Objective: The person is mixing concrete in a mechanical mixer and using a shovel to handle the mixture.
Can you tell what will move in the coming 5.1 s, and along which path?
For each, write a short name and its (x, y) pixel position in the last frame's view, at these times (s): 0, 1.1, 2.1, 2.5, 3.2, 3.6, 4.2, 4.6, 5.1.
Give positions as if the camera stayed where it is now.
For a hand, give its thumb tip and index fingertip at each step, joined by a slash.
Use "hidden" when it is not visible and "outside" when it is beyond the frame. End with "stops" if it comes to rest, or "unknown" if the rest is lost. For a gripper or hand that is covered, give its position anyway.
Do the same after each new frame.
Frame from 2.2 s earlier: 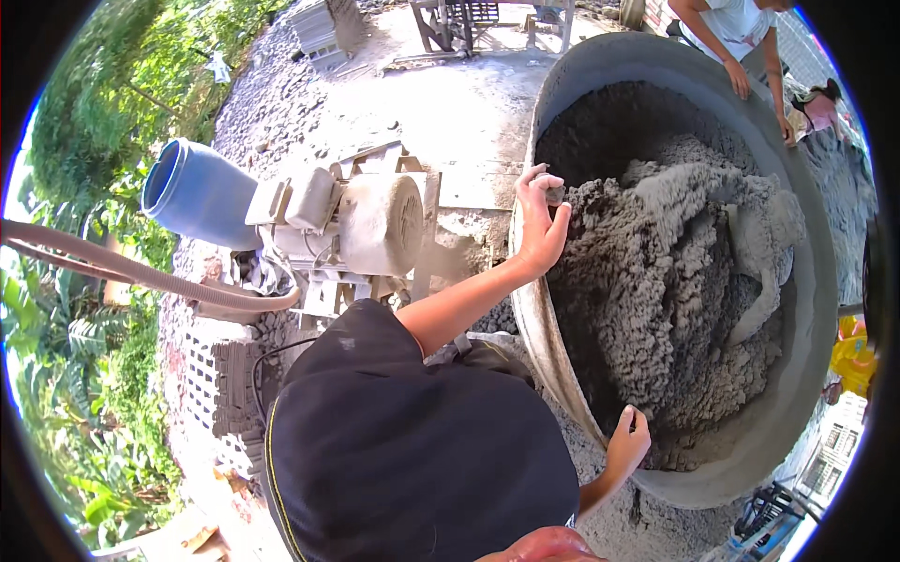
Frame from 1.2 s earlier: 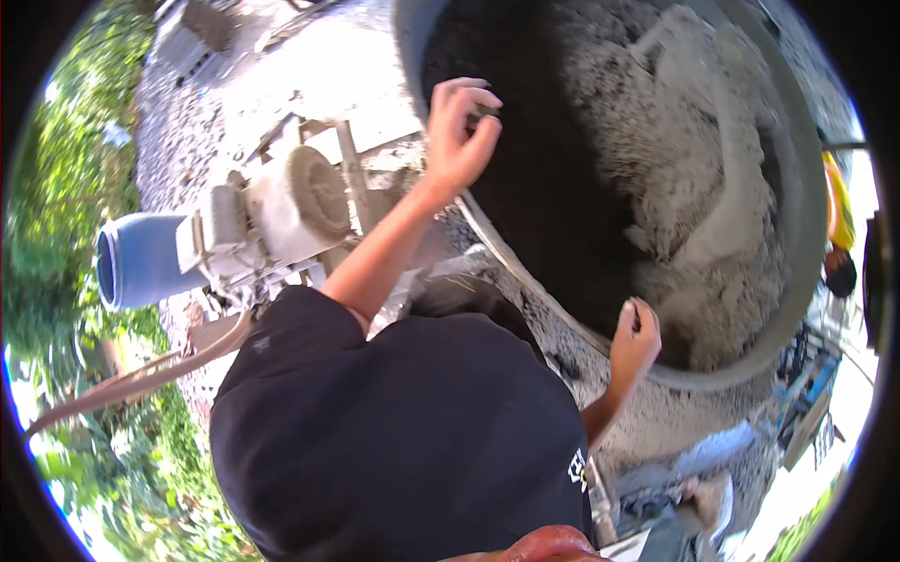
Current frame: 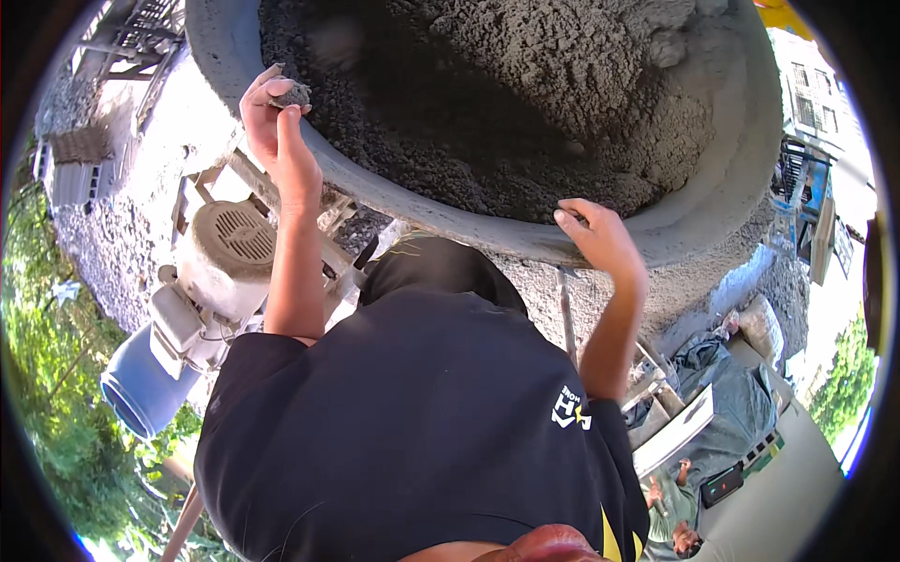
small cement-coated stone: (290, 96) (542, 147) hidden hidden hidden hidden hidden hidden hidden
left hand: (287, 108)/(284, 83) (441, 184)/(453, 181) (465, 130)/(448, 107) (436, 126)/(426, 114) (412, 130)/(403, 99) (385, 119)/(394, 97) (395, 110)/(399, 97) (390, 95)/(391, 89) (405, 108)/(393, 105)
right hand: (566, 212)/(570, 207) (531, 162)/(530, 145) (717, 178)/(727, 179) (550, 50)/(537, 18) (580, 201)/(590, 192) (633, 186)/(649, 174) (591, 189)/(599, 177) (569, 189)/(575, 179) (556, 195)/(567, 182)

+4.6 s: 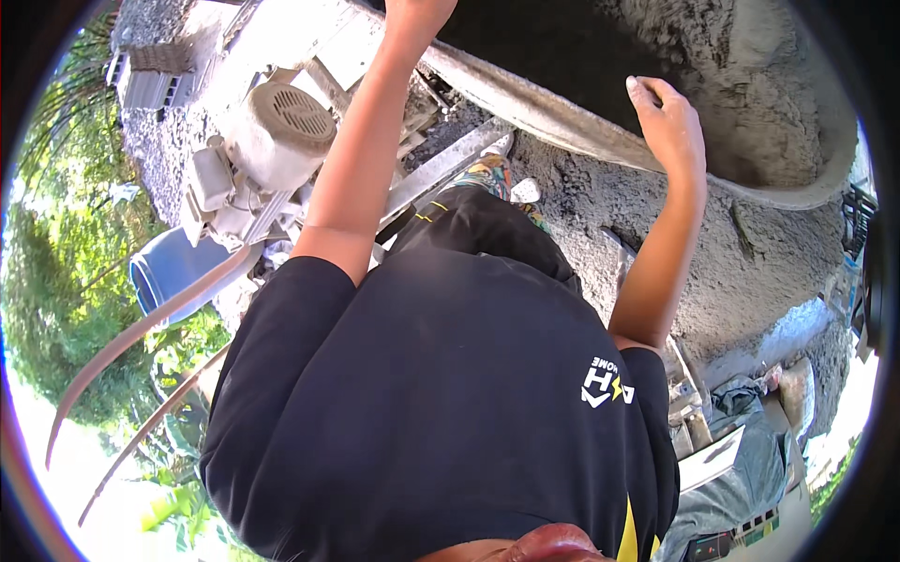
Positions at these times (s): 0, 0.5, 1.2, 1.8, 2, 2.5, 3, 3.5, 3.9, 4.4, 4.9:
rounded cement-coated stone: hidden hidden hidden hidden hidden hidden hidden hidden hidden outside (727, 29)
left hand: outside outside (475, 7)/(473, 2) (506, 57)/(521, 52) (498, 4)/(518, 1) outside outside outside outside outside outside
right hand: (633, 80)/(643, 86) (619, 85)/(635, 91) (615, 97)/(631, 106) (635, 113)/(643, 129) (646, 113)/(654, 127) (639, 75)/(651, 83) (571, 59)/(581, 62) (593, 21)/(602, 24) outside outside (714, 26)/(728, 8)

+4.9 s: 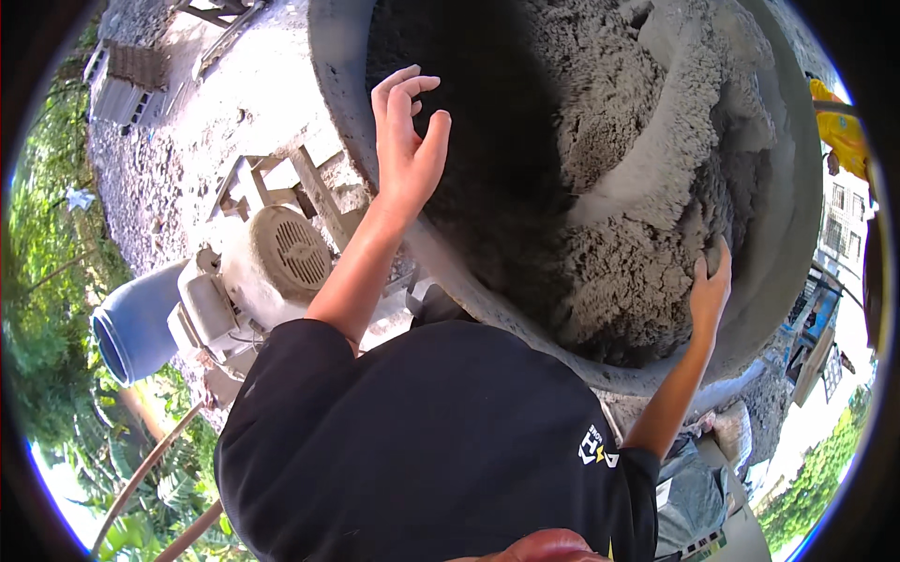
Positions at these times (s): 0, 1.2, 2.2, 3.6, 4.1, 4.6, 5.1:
rounded cement-coated stone: (712, 259) (624, 302) (629, 299) (627, 296) (629, 300) (635, 292) (676, 274)
left hand: (438, 115)/(438, 84) (525, 187)/(527, 181) (517, 131)/(511, 129) outside outside outside (406, 6)/outside
right hand: (702, 255)/(723, 234) (621, 304)/(630, 287) (622, 307)/(631, 290) (619, 306)/(629, 289) (621, 311)/(630, 291) (627, 298)/(639, 279) (670, 267)/(693, 258)

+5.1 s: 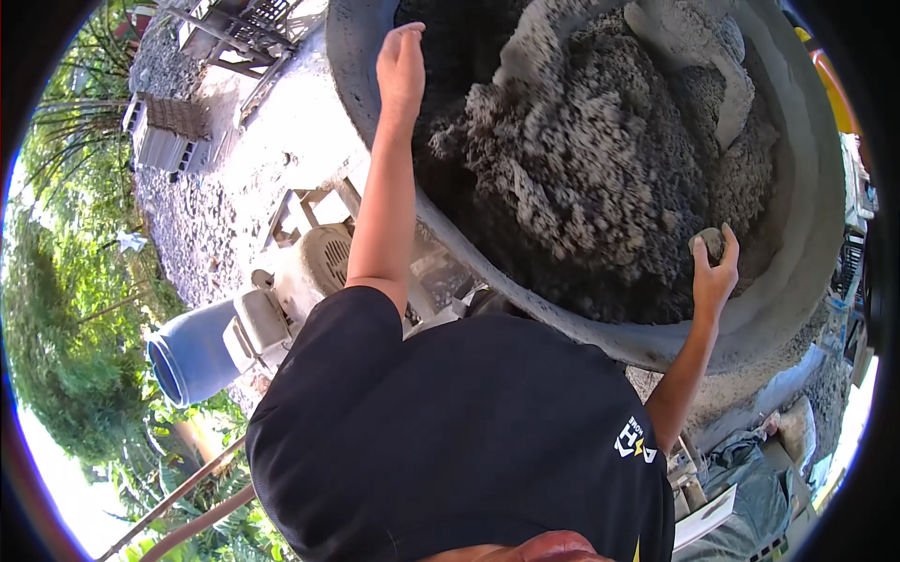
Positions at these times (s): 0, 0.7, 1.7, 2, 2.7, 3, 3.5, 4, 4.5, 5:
rounded cement-coated stone: (710, 244) (744, 258) (679, 275) (677, 275) (671, 282) (637, 314) (692, 274) (745, 228) hidden hidden
left hand: (410, 34)/(420, 26) (473, 107)/(478, 101) (535, 196)/(539, 187) (540, 216)/(536, 199) (566, 220)/(547, 224) (584, 272)/(566, 280) (682, 335)/(684, 315) (614, 253)/(613, 235) (608, 264)/(619, 248) (603, 286)/(625, 279)
right hand: (703, 238)/(725, 225) (733, 250)/(753, 248) (672, 282)/(680, 265) (672, 284)/(681, 269) (664, 292)/(674, 269) (633, 314)/(640, 292) (698, 283)/(687, 264) (737, 228)/(732, 215) (752, 353)/(758, 339) (553, 406)/(542, 396)

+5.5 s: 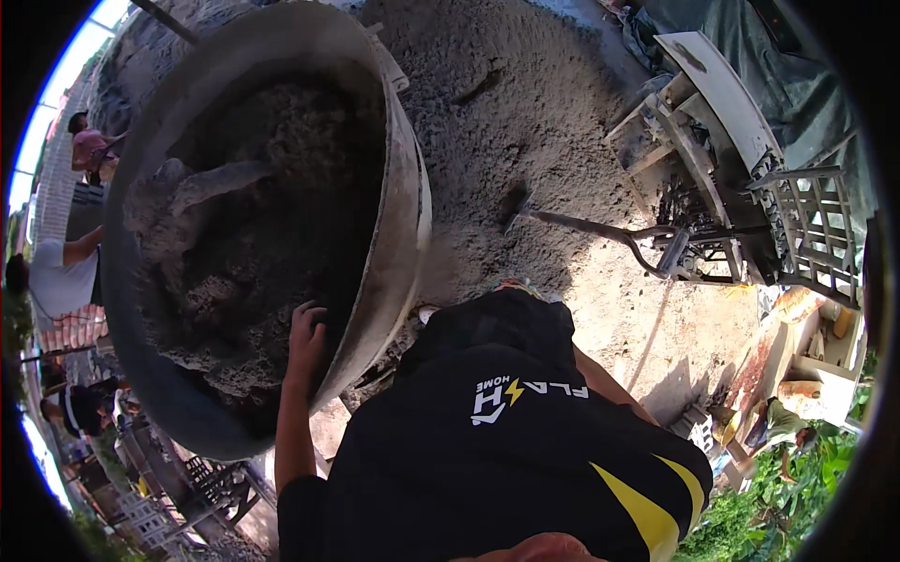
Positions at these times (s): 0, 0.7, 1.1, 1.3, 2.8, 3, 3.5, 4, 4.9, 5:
left hand: (319, 328)/(321, 311) (504, 276)/(504, 268) (599, 321)/(595, 319) (586, 337)/(585, 353) (558, 323)/(548, 330) (572, 295)/(570, 311) (556, 316)/(542, 333) (557, 312)/(537, 329) (537, 254)/(536, 269) (537, 256)/(539, 271)
right hand: (539, 326)/(525, 337) (642, 326)/(626, 339) (629, 318)/(620, 323) (630, 323)/(619, 326) (631, 303)/(632, 301) (633, 304)/(634, 302) (646, 305)/(649, 305) (634, 308)/(637, 310) (612, 283)/(613, 280) (610, 281)/(610, 279)

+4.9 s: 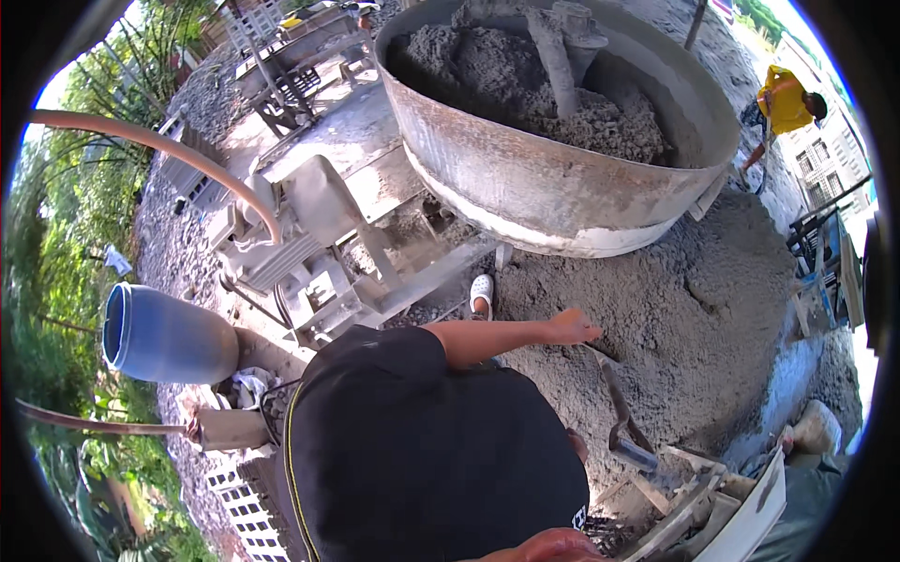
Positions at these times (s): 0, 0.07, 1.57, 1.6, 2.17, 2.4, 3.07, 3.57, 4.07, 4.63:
metal D-handle shovel: (617, 398) (617, 398) (631, 405) (630, 403) (592, 396) (594, 387) (575, 388) (575, 400) (547, 409) (580, 436)
left hand: (596, 332)/(577, 340) (595, 331)/(576, 342) (537, 380)/(530, 376) (537, 381)/(530, 378) (546, 365)/(538, 366) (564, 369)/(559, 370) (588, 389)/(592, 405) (563, 384)/(567, 409) (542, 417)/(553, 429) (593, 456)/(589, 470)
right hand: (560, 437)/(562, 439) (563, 434)/(563, 435) (631, 448)/(647, 431) (631, 449)/(645, 434) (563, 448)/(566, 444) (565, 442)/(571, 434) (566, 425)/(569, 416) (550, 448)/(557, 443) (486, 460)/(495, 453) (520, 549)/(532, 550)

